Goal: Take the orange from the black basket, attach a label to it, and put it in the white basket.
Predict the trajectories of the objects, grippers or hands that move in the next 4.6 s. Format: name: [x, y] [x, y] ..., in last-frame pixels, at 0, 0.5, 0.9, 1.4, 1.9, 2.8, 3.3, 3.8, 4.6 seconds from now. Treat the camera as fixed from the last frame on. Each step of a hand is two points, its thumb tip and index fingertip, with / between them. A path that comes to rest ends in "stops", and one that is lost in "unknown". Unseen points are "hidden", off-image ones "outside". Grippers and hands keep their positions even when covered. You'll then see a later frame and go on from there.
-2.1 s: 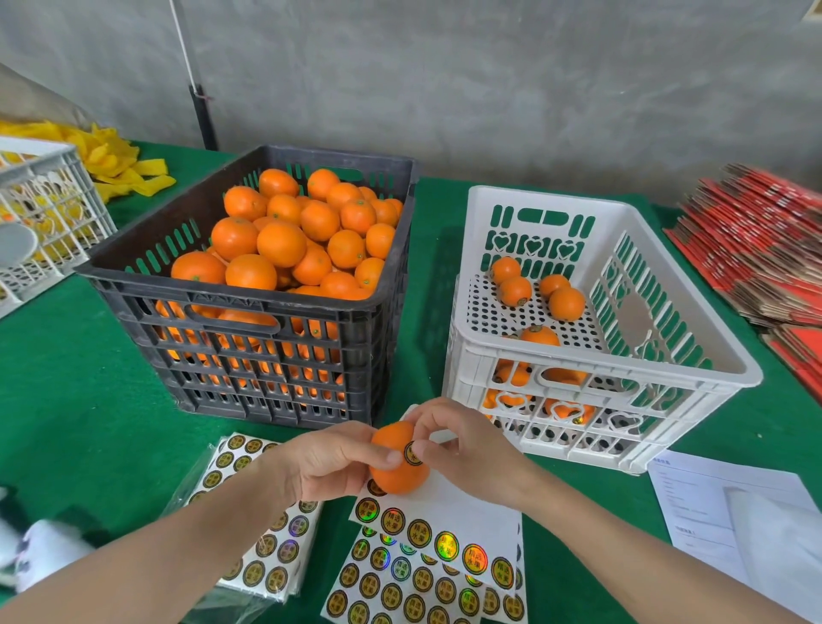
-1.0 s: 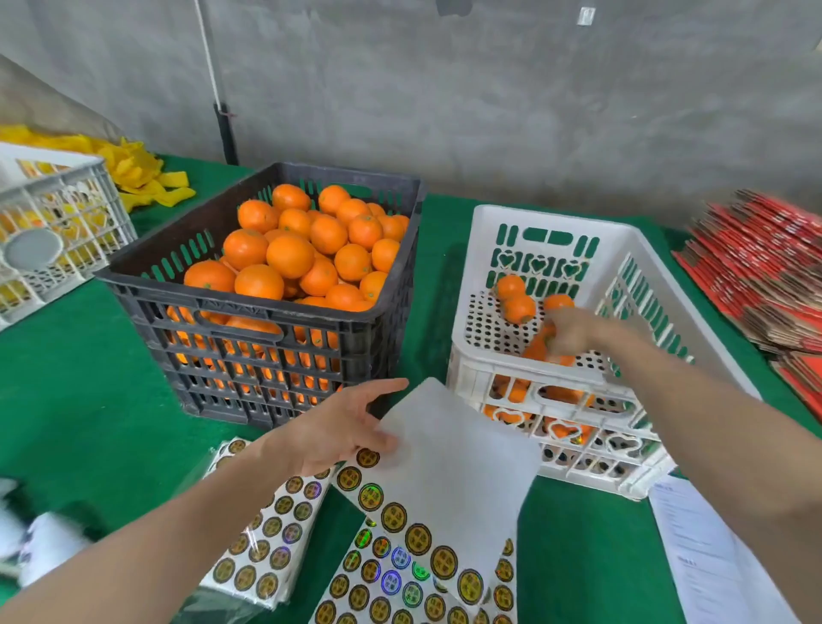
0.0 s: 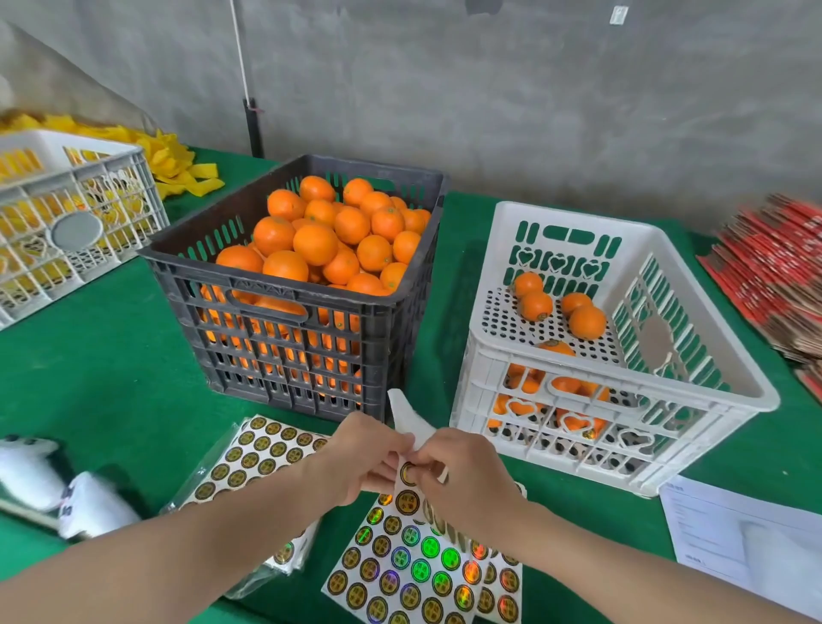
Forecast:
orange: [315, 242] [315, 242] [315, 242] [309, 237] [306, 223] [452, 262] [470, 295] [505, 289] [519, 327]
mostly used sticker sheet: [424, 463] [418, 475] [424, 514] [432, 491] stops
round holographic sticker: [410, 473] [398, 479] [412, 385] [353, 254] [385, 231] [500, 280] [486, 291] [512, 297] hidden
left hand: [410, 442]/[411, 460] [402, 452]/[403, 464] [381, 472]/[368, 455] [305, 252]/[290, 242] [315, 206]/[331, 219] [454, 217]/[473, 256] [474, 236]/[492, 292] [507, 237]/[515, 285] [343, 240]/[345, 233]
right hand: [406, 458]/[398, 451] [393, 466]/[394, 466] [419, 384]/[415, 389] [358, 249]/[359, 255] [389, 233]/[382, 235] [501, 278]/[502, 283] [481, 281]/[490, 288] [490, 301]/[492, 242] [538, 337]/[498, 322]

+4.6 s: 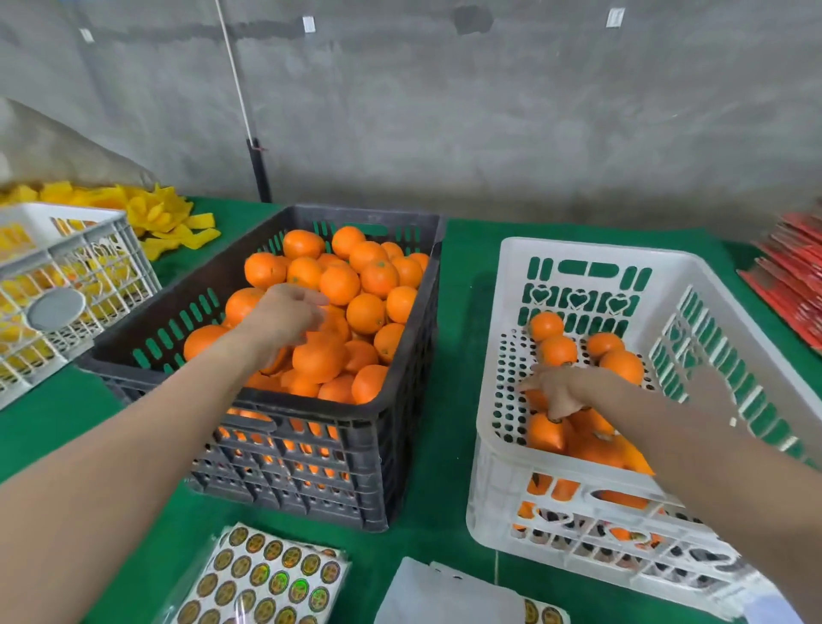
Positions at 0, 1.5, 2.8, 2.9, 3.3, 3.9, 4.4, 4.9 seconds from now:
orange: [319, 356] [386, 602] [402, 623] [400, 619] outside [508, 438] [529, 419] hidden
mostly used sticker sheet: [450, 600] [449, 593] [451, 573] [453, 572] [453, 560] [468, 537] [450, 548] [440, 533]
round holographic sticker: hidden outside [430, 592] [426, 602] [425, 614] [530, 431] hidden hidden
round holographic sticker: hidden outside hidden hidden hidden [408, 599] [401, 617] [430, 620]
round holographic sticker: hidden outside hidden hidden hidden [481, 619] outside hidden
left hand: [322, 315]/[325, 305] outside/[411, 559] outside/[445, 577] outside/[445, 572] outside/[450, 588] [424, 533]/[428, 543] [413, 576]/[424, 547] [428, 570]/[430, 550]
right hand: [564, 403]/[515, 382] [440, 526]/[432, 476] [425, 575]/[426, 599] [422, 580]/[424, 603] [411, 606]/[420, 538] [474, 464]/[503, 370] [541, 436]/[512, 397] [423, 611]/[421, 584]

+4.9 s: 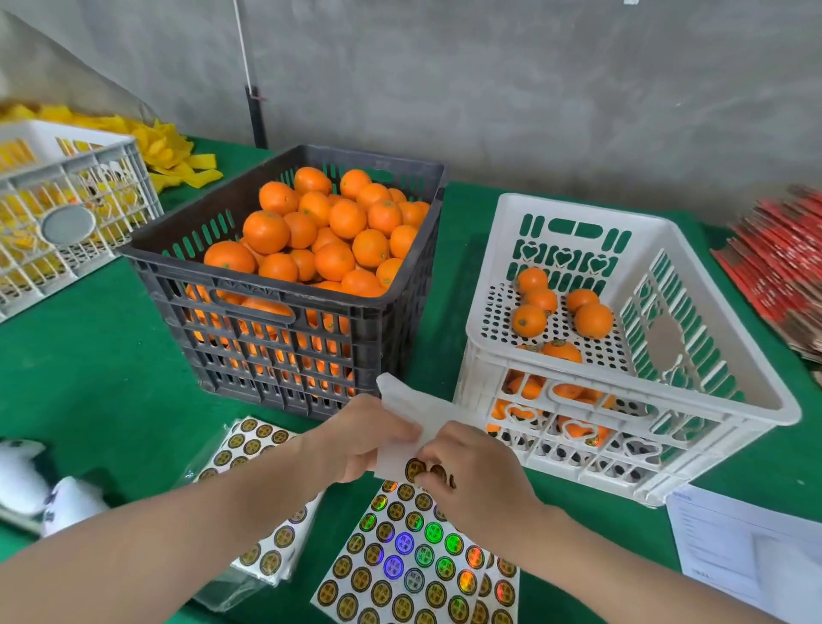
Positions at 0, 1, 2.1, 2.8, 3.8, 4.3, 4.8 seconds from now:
orange: [266, 232] [266, 232] [266, 222] [319, 192] [450, 301] [593, 293] [582, 313]
mostly used sticker sheet: [424, 435] [404, 443] [396, 479] [396, 479] [396, 479] [396, 479] [387, 530]
round holographic sticker: [416, 470] [395, 478] [320, 210] [371, 212] [470, 303] [605, 286] hidden
left hand: [417, 438]/[419, 428] [403, 443]/[414, 438] [288, 234]/[274, 190] [306, 161]/[346, 191] [459, 297]/[475, 263] [501, 324]/[511, 341] [394, 509]/[415, 430]
right hand: [413, 455]/[411, 442] [392, 472]/[394, 483] [329, 248]/[324, 213] [375, 212]/[370, 218] [466, 287]/[490, 253] [587, 314]/[595, 274] [605, 330]/[598, 318]

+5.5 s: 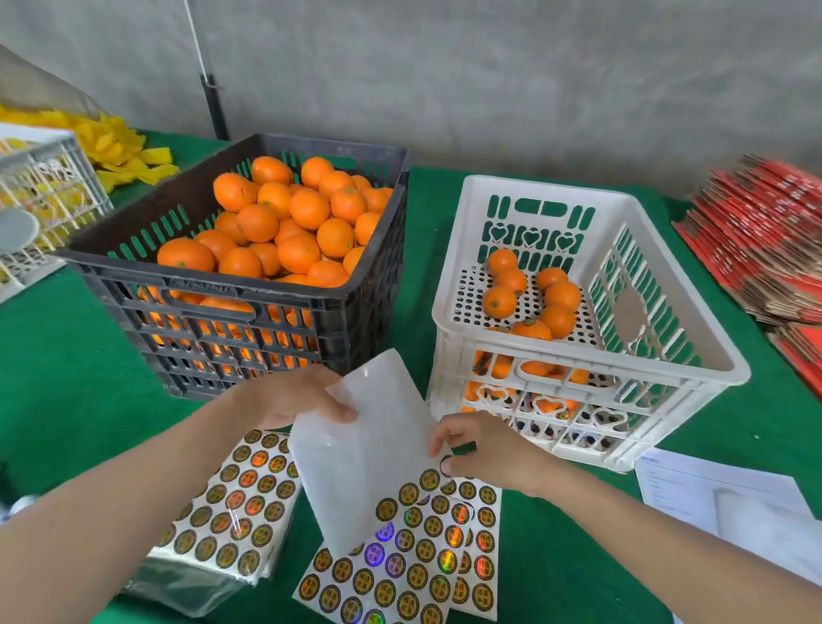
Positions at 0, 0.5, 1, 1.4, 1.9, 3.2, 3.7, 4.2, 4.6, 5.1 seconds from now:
orange: [240, 265] [240, 265] [240, 265] [240, 266] [239, 268] [431, 232] [490, 251] [577, 323] [569, 332] [569, 332]
mostly used sticker sheet: [366, 448] [350, 469] [385, 489] [390, 474] [390, 474] [390, 474] [390, 474] [390, 474] [390, 509] [375, 449]
round holographic sticker: [448, 466] [426, 479] [393, 376] [314, 231] [294, 214] [447, 251] [499, 268] hidden hidden hidden
round holographic sticker: [429, 480] [406, 490] [423, 539] hidden hidden hidden hidden hidden [423, 559] [440, 469]
round holographic sticker: [408, 494] [381, 503] [401, 544] hidden hidden hidden hidden hidden [399, 561] [421, 484]
left hand: [348, 426]/[356, 413] [337, 432]/[339, 417] [379, 438]/[384, 405] [266, 230]/[270, 223] [257, 282]/[251, 270] [450, 275]/[449, 211] [486, 298]/[492, 222] [436, 332]/[441, 333] [397, 517]/[395, 425] [394, 432]/[395, 424]
right hand: [440, 466]/[429, 460] [420, 479]/[420, 477] [400, 379]/[395, 372] [326, 273]/[304, 232] [300, 269]/[289, 212] [446, 242]/[445, 243] [460, 267]/[474, 219] [560, 315]/[546, 300] [540, 270]/[538, 249] [443, 473]/[428, 463]

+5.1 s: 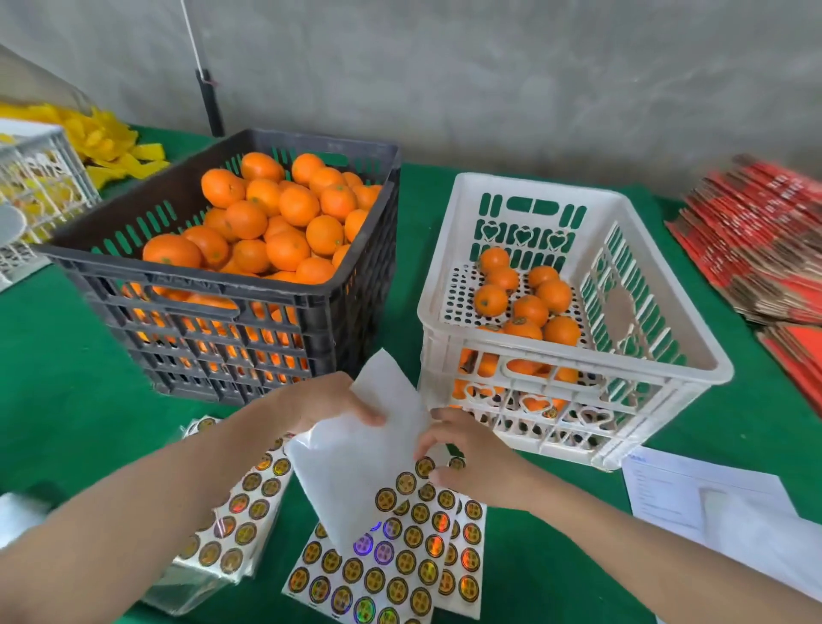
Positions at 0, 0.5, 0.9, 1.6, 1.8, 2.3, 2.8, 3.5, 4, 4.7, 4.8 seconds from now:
mostly used sticker sheet: [360, 448] [336, 447] [335, 453] [341, 445] [339, 447] [361, 436] [362, 438] [360, 440] [346, 494] [338, 461] [338, 461]
round holographic sticker: [425, 467] [397, 468] [400, 471] [409, 458] [406, 458] [417, 441] [410, 454] [405, 457] [395, 407] [237, 231] [250, 234]
round holographic sticker: [406, 482] [378, 480] [382, 486] [390, 473] [388, 470] [396, 454] [388, 464] [385, 470] [355, 546] hidden hidden
left hand: [380, 431]/[381, 423] [357, 415]/[356, 410] [366, 423]/[366, 423] [369, 415]/[381, 420] [370, 416]/[384, 423] [390, 437]/[410, 423] [393, 428]/[412, 427] [390, 415]/[402, 420] [374, 473]/[383, 429] [202, 237]/[213, 237] [193, 256]/[198, 258]
right hand: [427, 471]/[411, 462] [393, 468]/[375, 451] [392, 466]/[376, 459] [405, 455]/[389, 445] [400, 453]/[385, 449] [410, 438]/[405, 424] [408, 444]/[407, 444] [401, 453]/[405, 457] [401, 404]/[395, 405] [256, 249]/[239, 229] [269, 253]/[251, 229]

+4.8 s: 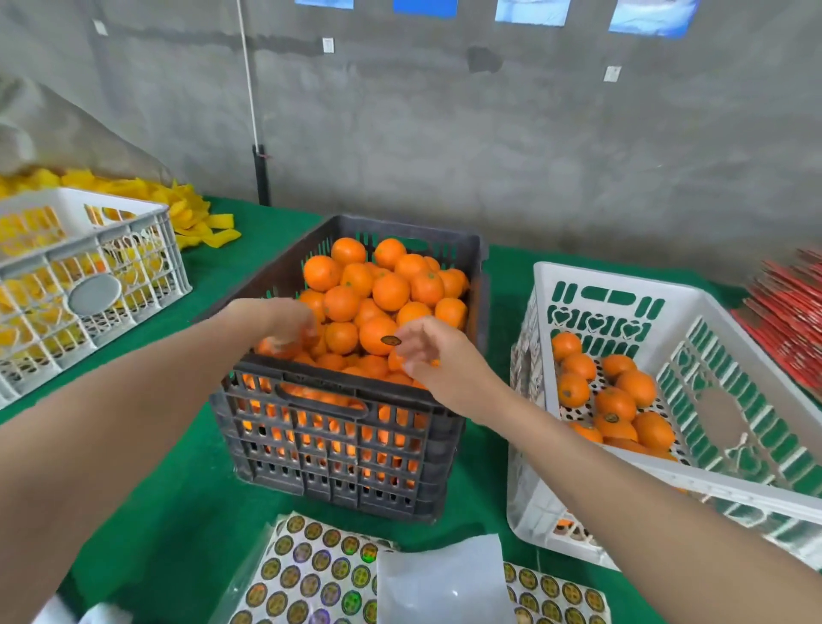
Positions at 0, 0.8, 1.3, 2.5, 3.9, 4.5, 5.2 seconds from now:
orange: [279, 341] [483, 340] [586, 386] [545, 412] [579, 427] stops
mostly used sticker sheet: [443, 587] [443, 587] [443, 587] outside [476, 559] [476, 561] [462, 600]
round holographic sticker: [390, 340] [512, 346] [610, 383] hidden hidden hidden hidden
round holographic sticker: hidden hidden hidden outside [527, 588] [530, 579] [541, 538]
left hand: [300, 344]/[301, 344] [487, 304]/[507, 315] [614, 353]/[598, 357] [477, 577]/[463, 514] [514, 570]/[526, 561] [514, 562]/[510, 550] [498, 603]/[492, 574]
right hand: [406, 359]/[392, 335] [515, 337]/[523, 345] [609, 371]/[627, 382] [571, 433]/[530, 401] [536, 591]/[527, 580] [541, 564]/[539, 576] [541, 532]/[549, 544]

